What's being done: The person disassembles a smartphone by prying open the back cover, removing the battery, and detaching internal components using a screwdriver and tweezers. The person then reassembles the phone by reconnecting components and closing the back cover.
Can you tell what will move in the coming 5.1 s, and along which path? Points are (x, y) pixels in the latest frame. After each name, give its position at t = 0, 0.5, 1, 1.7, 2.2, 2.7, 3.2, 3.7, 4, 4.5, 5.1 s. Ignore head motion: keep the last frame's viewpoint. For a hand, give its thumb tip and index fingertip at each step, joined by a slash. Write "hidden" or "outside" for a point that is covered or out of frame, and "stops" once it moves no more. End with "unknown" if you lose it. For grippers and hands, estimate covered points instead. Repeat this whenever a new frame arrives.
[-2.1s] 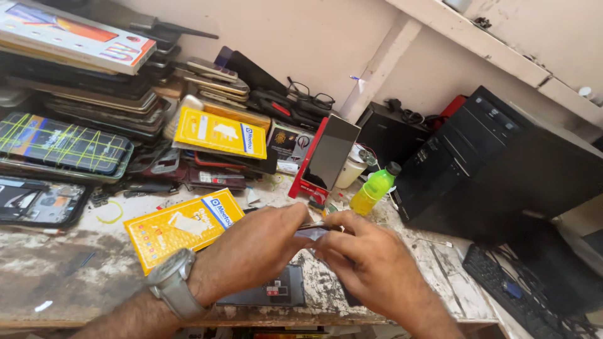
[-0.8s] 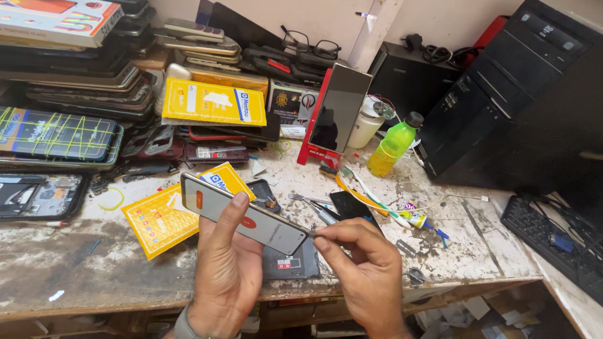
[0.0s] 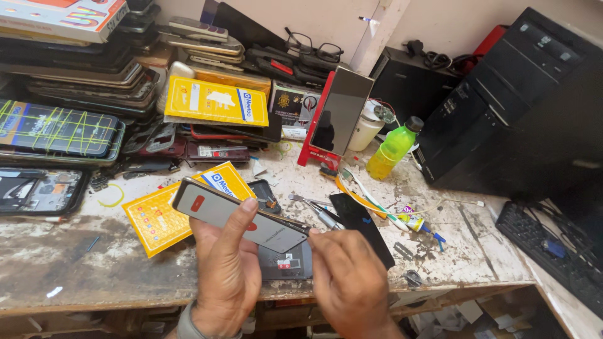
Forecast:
smartphone: (241, 216) (241, 212) (236, 217) (225, 219) (224, 219) (229, 222) (228, 225) (240, 224) (241, 224) (238, 228) (248, 229)
flat metal pry tool: (341, 249) (338, 250) (317, 239) hidden hidden (300, 241) (294, 242) hidden hidden hidden hidden
left hand: (251, 209)/(216, 185) (247, 204)/(222, 189) (242, 209)/(222, 195) (243, 214)/(211, 193) (236, 211)/(210, 186) (235, 211)/(217, 191) (239, 219)/(214, 191) (250, 215)/(230, 193) (252, 217)/(229, 193) (260, 223)/(231, 200) (277, 241)/(233, 203)
right hand: (316, 249)/(316, 236) (309, 240)/(308, 231) (287, 228)/(286, 218) (272, 233)/(273, 221) (272, 241)/(275, 231) (275, 229)/(277, 220) (265, 229)/(270, 220) (281, 225)/(284, 213) (274, 219)/(277, 208) (271, 218)/(273, 209) (296, 224)/(294, 216)

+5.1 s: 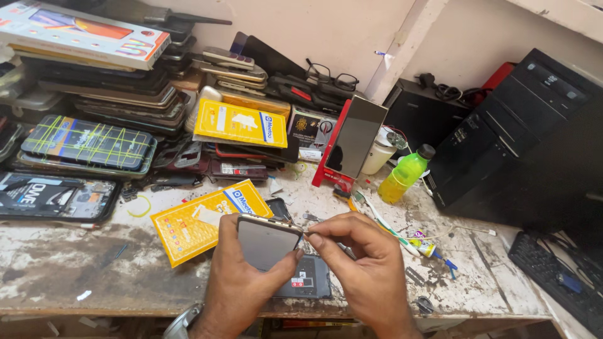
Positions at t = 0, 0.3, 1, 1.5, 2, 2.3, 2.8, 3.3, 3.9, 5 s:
smartphone: (269, 243) (267, 243) (283, 246) (292, 249) (289, 248) (282, 247) (282, 252) (275, 247) (269, 250) (275, 224)
left hand: (295, 256)/(255, 218) (296, 255)/(257, 225) (304, 261)/(266, 221) (311, 265)/(290, 230) (309, 264)/(290, 227) (307, 263)/(290, 226) (305, 271)/(301, 235) (297, 268)/(303, 244) (291, 267)/(300, 246) (281, 226)/(259, 190)
right hand: (316, 240)/(314, 232) (311, 240)/(310, 232) (331, 246)/(333, 239) (333, 250)/(333, 239) (330, 248)/(332, 237) (325, 249)/(328, 237) (346, 255)/(348, 248) (345, 251)/(342, 242) (331, 257)/(331, 247) (320, 260)/(327, 251)

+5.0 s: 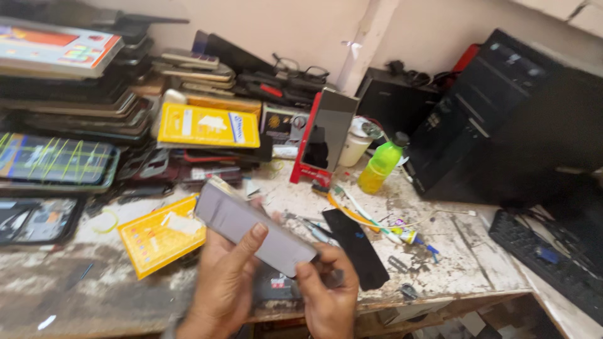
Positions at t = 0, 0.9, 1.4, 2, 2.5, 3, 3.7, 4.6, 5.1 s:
smartphone: (255, 229) (236, 236) (229, 239) (229, 243) (228, 245) (235, 243) (230, 255) (211, 272) (171, 283)
gray phone midframe: hidden hidden hidden hidden hidden (240, 225) (242, 240) (239, 249) (266, 244)
flat metal pry tool: hidden (327, 274) hidden hidden (305, 278) (335, 248) hidden hidden hidden
left hand: (258, 230)/(238, 195) (254, 234)/(229, 206) (252, 239)/(223, 211) (241, 237)/(223, 213) (247, 242)/(227, 216) (231, 232)/(229, 208) (212, 241)/(233, 232) (195, 252)/(231, 234) (147, 265)/(201, 236)
right hand: (303, 262)/(310, 252) (303, 270)/(303, 261) (291, 272)/(292, 261) (284, 272)/(287, 265) (281, 262)/(285, 254) (309, 242)/(311, 230) (272, 249)/(272, 241) (271, 248)/(271, 238) (294, 242)/(292, 235)

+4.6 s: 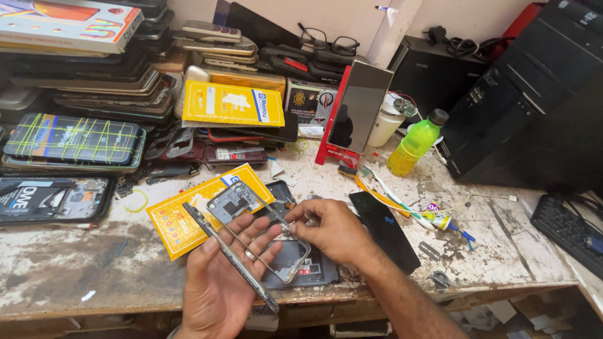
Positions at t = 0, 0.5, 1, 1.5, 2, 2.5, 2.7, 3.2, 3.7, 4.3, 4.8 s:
smartphone: (231, 257) (190, 269) (175, 273) (195, 275) (197, 277) (192, 275) (196, 272) (210, 275) (216, 276) (222, 291) (247, 301)
gray phone midframe: (258, 234) (284, 227) (276, 244) (267, 240) stops
left hand: (212, 237)/(249, 217) (164, 253)/(219, 219) (138, 252)/(198, 206) (149, 248)/(225, 209) (128, 244)/(237, 212) (135, 239)/(239, 217) (142, 239)/(243, 218) (182, 241)/(226, 222) (190, 245)/(232, 225) (193, 251)/(259, 239) (218, 265)/(280, 266)
right hand: (292, 230)/(291, 219) (315, 224)/(313, 217) (313, 236)/(309, 227) (307, 232)/(311, 213) (348, 219)/(348, 206) (354, 232)/(353, 223) (347, 239)/(345, 232) (340, 242)/(339, 231) (344, 243)/(343, 233) (312, 262)/(313, 249) (285, 287)/(285, 274)

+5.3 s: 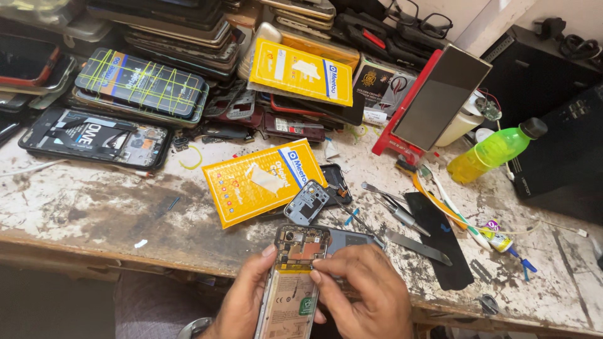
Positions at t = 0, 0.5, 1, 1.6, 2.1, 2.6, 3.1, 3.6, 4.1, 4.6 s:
smartphone: (292, 285) (290, 285) (296, 289) (297, 291) (299, 286) (305, 290) (301, 285) (308, 290) (315, 291) (309, 289)
left hand: (268, 251)/(316, 255) (266, 248)/(316, 252) (274, 252)/(321, 252) (282, 256)/(324, 265) (278, 249)/(317, 255) (283, 257)/(319, 257) (275, 250)/(328, 258) (280, 256)/(332, 264) (294, 274)/(331, 254) (275, 267)/(320, 255)
right hand: (318, 276)/(322, 263) (322, 275)/(321, 262) (322, 277)/(329, 267) (318, 280)/(321, 272) (309, 281)/(312, 267) (313, 282)/(320, 268) (341, 270)/(348, 264) (345, 262)/(353, 254) (348, 256)/(353, 248) (338, 264)/(343, 250)

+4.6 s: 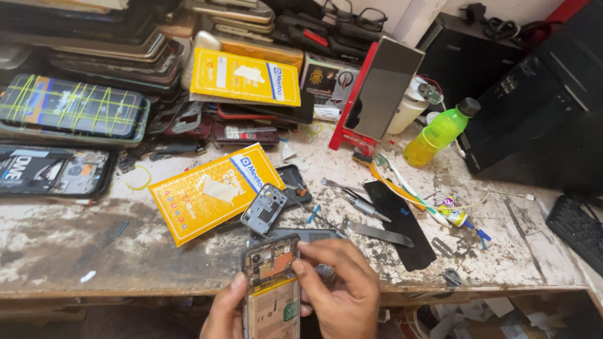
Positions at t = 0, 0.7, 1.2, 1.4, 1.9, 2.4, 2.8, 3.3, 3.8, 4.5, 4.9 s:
smartphone: (273, 297) (259, 290) (254, 286) (251, 285) (253, 283) (256, 281) (257, 280) (255, 277) (266, 282) stops
silver precision screwdriver: (366, 206) (366, 206) (366, 206) (366, 206) (366, 206) (366, 206) (366, 206) (364, 215) (388, 212) (350, 250) (349, 254)
black tweezers: (369, 200) (369, 200) (369, 190) (369, 186) (368, 176) (371, 167) (348, 159) (347, 178) stops
left hand: (237, 280)/(284, 259) (223, 264)/(282, 259) (222, 241)/(288, 244) (219, 233)/(288, 242) (220, 238)/(282, 236) (223, 236)/(289, 241) (227, 235)/(288, 238) (222, 228)/(275, 219) (232, 231)/(289, 224) (234, 232)/(292, 231) (236, 230)/(295, 234)
right hand: (297, 267)/(301, 251) (312, 282)/(320, 277) (354, 193)/(356, 189) (351, 195)/(355, 192) (359, 183)/(363, 182) (378, 152)/(378, 151) (346, 166)/(348, 157) (368, 216)/(374, 201) (387, 215)/(382, 193) (340, 255)/(342, 236) (335, 258)/(337, 241)

